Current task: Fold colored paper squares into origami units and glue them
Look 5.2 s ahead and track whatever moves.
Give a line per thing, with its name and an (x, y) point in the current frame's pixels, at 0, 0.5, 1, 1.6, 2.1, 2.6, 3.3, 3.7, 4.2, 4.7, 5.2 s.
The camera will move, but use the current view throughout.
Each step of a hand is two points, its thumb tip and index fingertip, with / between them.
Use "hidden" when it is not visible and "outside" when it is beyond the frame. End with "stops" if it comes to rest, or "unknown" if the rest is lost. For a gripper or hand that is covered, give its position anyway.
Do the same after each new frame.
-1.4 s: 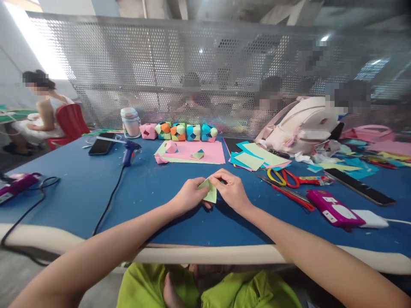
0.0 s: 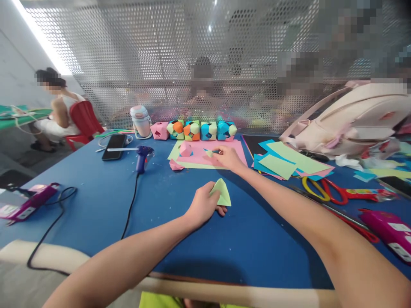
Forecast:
light green folded paper: (222, 192) (224, 197) (220, 190) (218, 187) (222, 180) (229, 180) (226, 183) (221, 180) (228, 188) (228, 193) (227, 196)
pink folded paper: (176, 165) (173, 165) (217, 171) (233, 181) (228, 192) (230, 192) (229, 193) (226, 190) (230, 194) (233, 198) (232, 200)
left hand: (223, 191)/(222, 194) (224, 191)/(223, 196) (223, 186)/(220, 187) (219, 185)/(219, 185) (228, 194)/(225, 188) (223, 184)/(233, 183) (230, 194)/(226, 189) (226, 188)/(220, 186) (230, 192)/(226, 190) (228, 197)/(231, 190) (227, 199)/(230, 193)
right hand: (213, 154)/(210, 153) (179, 171)/(174, 171) (227, 181)/(218, 179) (240, 186)/(233, 186) (239, 198)/(231, 196) (236, 197)/(230, 198) (233, 197)/(229, 200) (236, 198)/(229, 192) (235, 192)/(232, 193) (236, 195)/(232, 196) (237, 197)/(233, 197)

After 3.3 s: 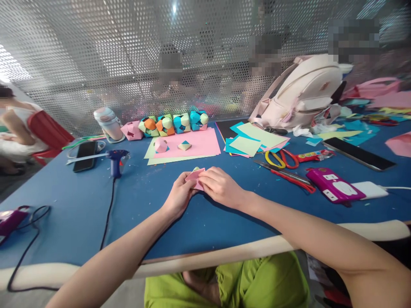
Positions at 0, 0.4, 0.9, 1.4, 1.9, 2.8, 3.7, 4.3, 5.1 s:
light green folded paper: (195, 171) (189, 170) (197, 176) (197, 180) (196, 182) (200, 187) (199, 191) (197, 195) (198, 196)
pink folded paper: (198, 180) (194, 178) (198, 180) (200, 183) (199, 186) (202, 181) (202, 185) (201, 189) (201, 189)
left hand: (199, 181)/(197, 177) (195, 176)/(191, 175) (198, 179)/(196, 178) (198, 184)/(200, 177) (197, 186)/(199, 180) (199, 178)/(194, 188) (198, 176)/(200, 183) (196, 182)/(194, 189) (199, 178)/(199, 184)
right hand: (202, 182)/(200, 186) (203, 182)/(196, 179) (204, 178)/(201, 179) (203, 180)/(200, 182) (203, 182)/(200, 183) (206, 175)/(206, 178) (205, 176)/(206, 180) (205, 180)/(205, 184) (206, 181)/(206, 185)

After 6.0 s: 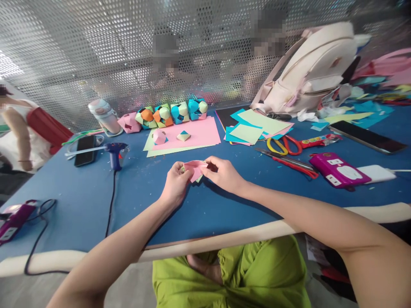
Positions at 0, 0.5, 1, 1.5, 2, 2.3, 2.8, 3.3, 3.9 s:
light green folded paper: (196, 177) (196, 181) (197, 184) (203, 181) (204, 182) (204, 181) (200, 165) (199, 165) (201, 177)
left hand: (196, 170)/(187, 169) (199, 173)/(203, 167) (198, 168)/(198, 172) (202, 171)/(200, 166) (203, 175)/(202, 168) (201, 173)/(200, 168) (197, 169)/(192, 163) (196, 167)/(190, 165) (199, 173)/(195, 168)
right hand: (201, 169)/(204, 170) (205, 167)/(205, 171) (203, 166)/(204, 170) (205, 162)/(207, 166) (203, 165)/(207, 168) (201, 166)/(208, 169) (203, 166)/(212, 175) (201, 169)/(212, 178) (201, 169)/(206, 174)

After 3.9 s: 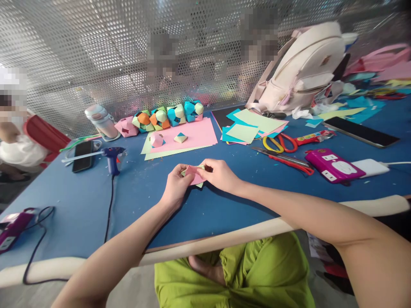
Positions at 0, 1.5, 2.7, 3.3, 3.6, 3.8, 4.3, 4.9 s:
light green folded paper: (198, 178) (199, 175) (167, 217) (93, 238) (103, 228) (120, 215) (154, 185) (171, 193)
pink folded paper: (195, 175) (196, 173) (164, 201) (88, 233) (97, 223) (116, 214) (150, 183) (172, 184)
blue hot glue gun: (112, 158) (112, 158) (112, 158) (116, 157) (123, 161) (145, 176) (174, 176) (181, 163)
left hand: (196, 174)/(193, 170) (199, 171)/(197, 171) (157, 196)/(158, 215) (87, 230)/(97, 224) (98, 221)/(107, 218) (117, 212)/(123, 212) (150, 181)/(153, 183) (171, 180)/(174, 185)
right hand: (198, 170)/(203, 175) (198, 167)/(205, 175) (118, 165)/(121, 157) (112, 165)/(121, 159) (119, 170)/(120, 170) (141, 190)/(147, 190) (169, 185)/(176, 183) (171, 176)/(177, 167)

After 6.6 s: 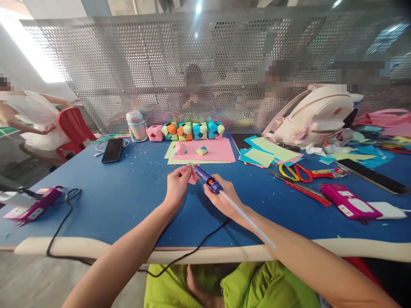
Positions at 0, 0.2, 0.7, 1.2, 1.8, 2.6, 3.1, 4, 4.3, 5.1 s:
light green folded paper: (191, 167) (191, 167) (191, 167) (192, 167) (192, 167) (199, 176) (200, 185) (220, 237) (220, 239) (233, 276)
pink folded paper: (191, 175) (192, 176) (192, 176) (193, 178) (193, 178) (192, 175) (193, 185) (219, 254) (220, 261) (222, 267)
blue hot glue gun: (208, 180) (207, 181) (208, 180) (207, 181) (207, 182) (219, 173) (220, 176) (223, 184) stops
left hand: (193, 169)/(194, 168) (194, 169)/(195, 171) (194, 169)/(196, 170) (195, 170)/(196, 171) (194, 171)/(197, 172) (192, 169)/(194, 169) (196, 177)/(197, 176) (221, 242)/(227, 241) (223, 246)/(227, 245) (217, 244)/(218, 253)
right hand: (206, 186)/(207, 185) (206, 187)/(206, 186) (207, 186)/(209, 187) (207, 186)/(209, 189) (207, 187)/(210, 189) (212, 177)/(213, 182) unknown

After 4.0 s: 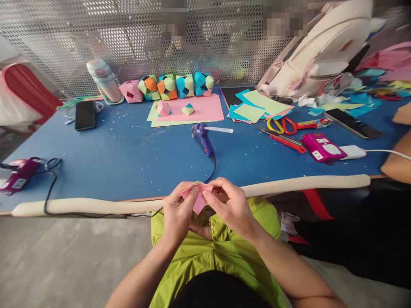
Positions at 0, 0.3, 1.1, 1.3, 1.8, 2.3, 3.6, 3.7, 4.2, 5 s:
light green folded paper: (200, 184) (199, 186) (210, 210) (210, 210) (211, 210) (211, 210) (207, 190) (204, 186) (201, 182) (192, 179)
pink folded paper: (198, 197) (199, 202) (201, 205) (199, 206) (199, 205) (203, 206) (197, 195) (197, 194) (201, 198) (189, 184)
left hand: (199, 188)/(206, 186) (202, 190)/(206, 190) (197, 190)/(199, 197) (198, 191)/(199, 197) (197, 190)/(199, 196) (199, 192)/(202, 196) (189, 187)/(190, 186) (190, 186)/(189, 185) (198, 188)/(192, 194) (183, 180)/(177, 185)
right hand: (204, 192)/(206, 193) (204, 188)/(204, 190) (209, 194)/(203, 196) (211, 199)/(201, 197) (210, 199)/(202, 202) (205, 189)/(203, 194) (204, 192)/(204, 184) (207, 190)/(205, 190) (204, 184)/(198, 189) (201, 143)/(202, 142)

